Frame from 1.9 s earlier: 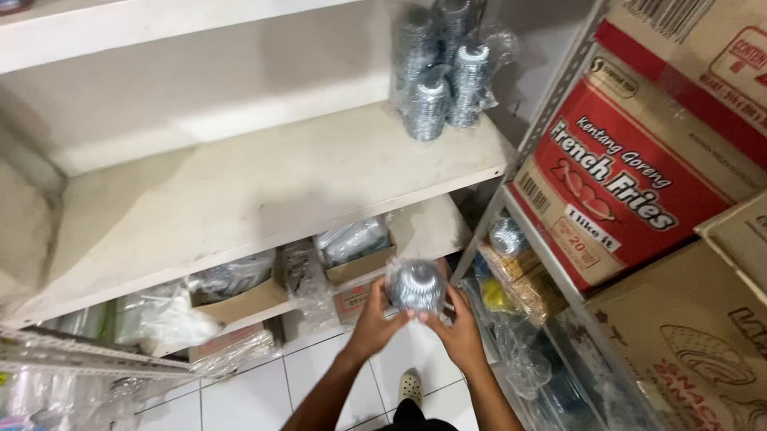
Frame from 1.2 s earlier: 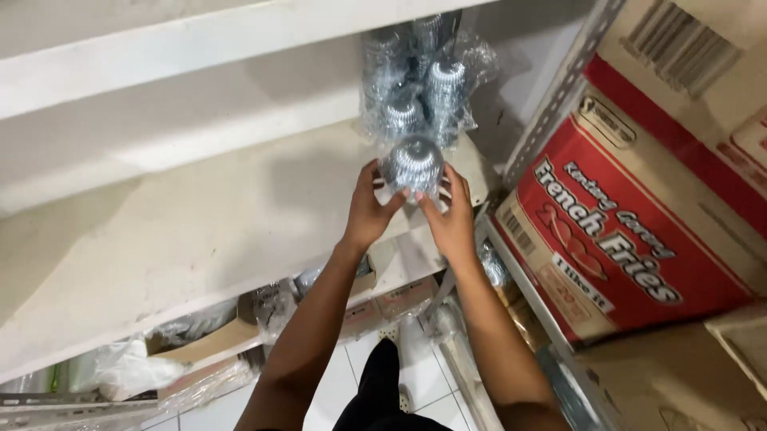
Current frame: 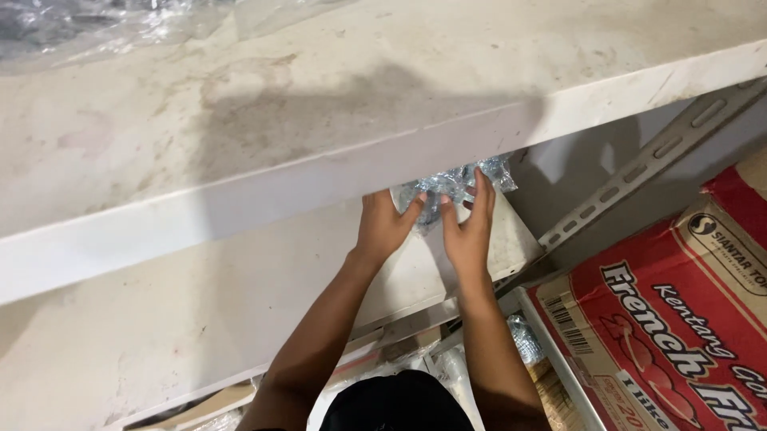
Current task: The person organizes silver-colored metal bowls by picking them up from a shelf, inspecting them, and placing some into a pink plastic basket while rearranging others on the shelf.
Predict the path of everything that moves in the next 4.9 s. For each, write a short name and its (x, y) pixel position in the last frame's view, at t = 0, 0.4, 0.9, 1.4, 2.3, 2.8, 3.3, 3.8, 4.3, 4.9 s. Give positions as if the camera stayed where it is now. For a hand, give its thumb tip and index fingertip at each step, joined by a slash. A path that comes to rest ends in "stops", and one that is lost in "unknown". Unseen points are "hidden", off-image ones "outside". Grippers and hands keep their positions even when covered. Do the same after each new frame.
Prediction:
plastic-wrapped stack of silver fluted bowls: (431, 192) (475, 184) (475, 184) (475, 184) hidden hidden hidden hidden hidden hidden
left hand: (422, 197)/(398, 164) (412, 306)/(405, 281) outside/(375, 415) outside outside outside outside unknown
right hand: (444, 198)/(476, 168) (455, 297)/(463, 274) (422, 394)/(419, 376) outside outside outside outside outside outside outside

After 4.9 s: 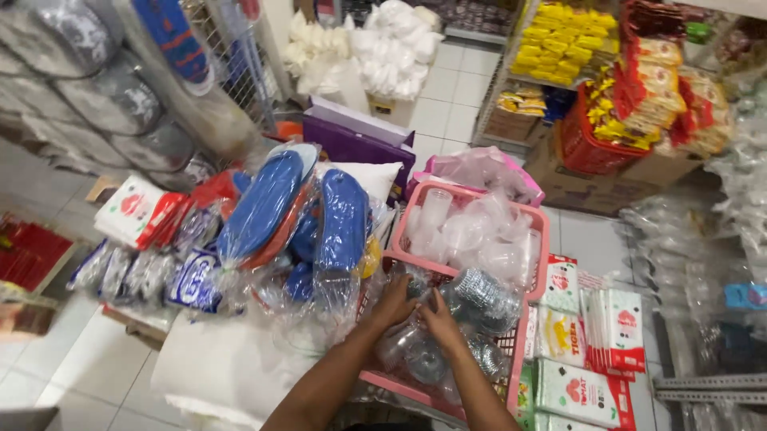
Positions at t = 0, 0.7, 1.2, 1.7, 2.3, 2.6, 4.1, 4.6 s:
plastic-wrapped stack of silver fluted bowls: (415, 285) (424, 330) (471, 381) outside outside outside outside outside
left hand: (416, 299)/(411, 275) (408, 326)/(413, 322) (450, 359)/(461, 355) outside outside outside outside outside
right hand: (419, 305)/(434, 287) (442, 340)/(442, 336) (483, 407)/(486, 374) outside outside outside outside outside

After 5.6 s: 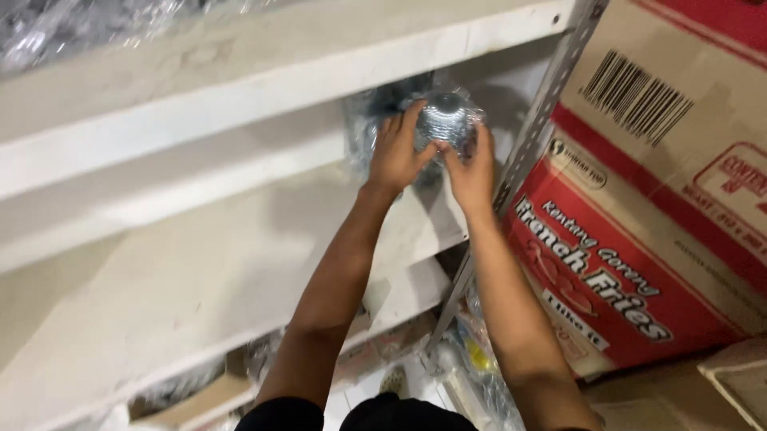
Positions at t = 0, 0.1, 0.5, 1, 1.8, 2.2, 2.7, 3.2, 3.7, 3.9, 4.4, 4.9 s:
left hand: (438, 145)/(421, 100) (436, 124)/(418, 86) (429, 106)/(421, 83) (423, 100)/(415, 83) (365, 346)/(358, 325) outside/(343, 420) outside outside unknown
right hand: (442, 143)/(471, 116) (441, 123)/(470, 97) (436, 115)/(451, 88) (434, 122)/(460, 83) (412, 323)/(410, 295) (408, 389)/(401, 363) outside outside unknown

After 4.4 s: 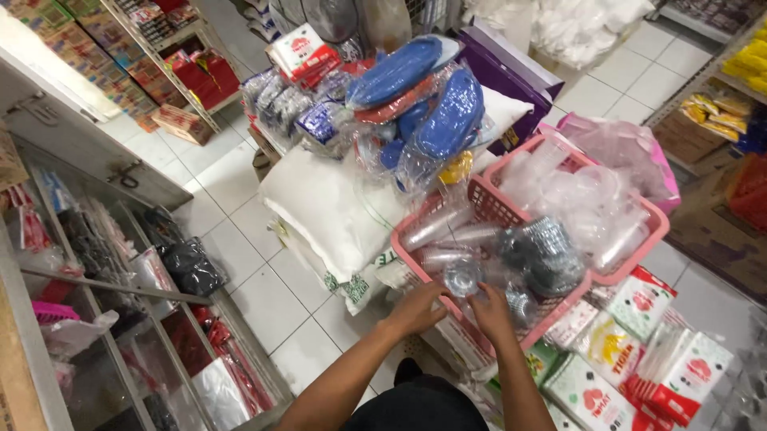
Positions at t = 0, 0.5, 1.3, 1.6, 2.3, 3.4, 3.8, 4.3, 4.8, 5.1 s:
plastic-wrapped stack of silver fluted bowls: (461, 279) (465, 277) (474, 261) (468, 285) outside outside outside outside outside hidden
left hand: (446, 311)/(447, 295) (450, 273)/(453, 263) (457, 260)/(475, 241) (450, 285)/(482, 276) outside outside outside outside outside unknown
right hand: (467, 297)/(477, 283) (469, 280)/(478, 275) (474, 276)/(482, 275) (468, 310)/(468, 304) outside outside outside outside outside outside

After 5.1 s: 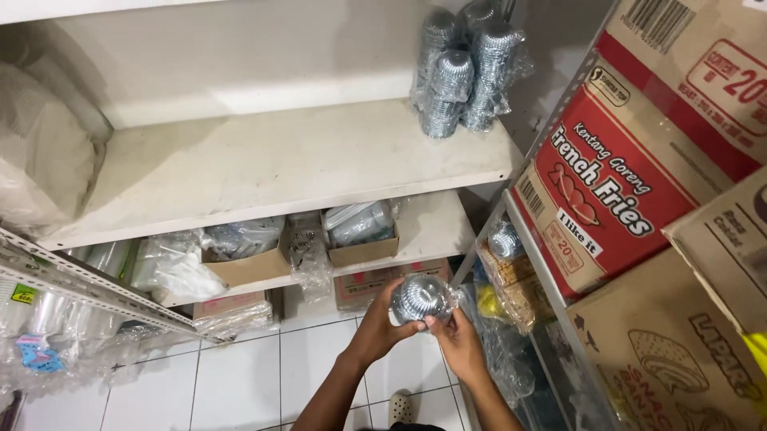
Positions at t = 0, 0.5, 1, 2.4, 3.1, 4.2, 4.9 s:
plastic-wrapped stack of silver fluted bowls: (422, 300) (441, 239) (468, 102) (469, 80) stops
left hand: (423, 329)/(404, 277) (446, 259)/(420, 215) (471, 120)/(455, 73) (462, 107)/(440, 68) (442, 212)/(436, 197) (393, 326)/(385, 310) outside/(369, 418)
right hand: (430, 317)/(435, 298) (446, 256)/(470, 228) (474, 114)/(500, 88) (471, 117)/(495, 90) (476, 221)/(483, 201) (443, 293)/(442, 263) (418, 403)/(424, 367)

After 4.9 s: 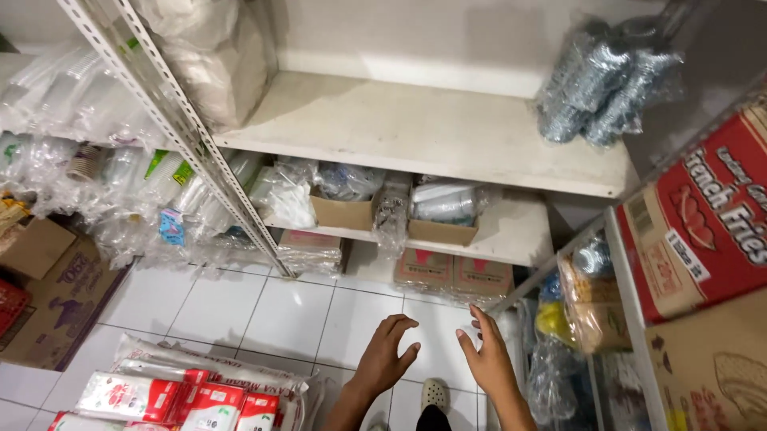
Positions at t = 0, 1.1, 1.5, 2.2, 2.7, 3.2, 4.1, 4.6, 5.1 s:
left hand: (417, 349)/(414, 325) outside outside outside outside outside outside outside outside
right hand: (459, 334)/(472, 308) outside outside outside outside outside outside outside outside

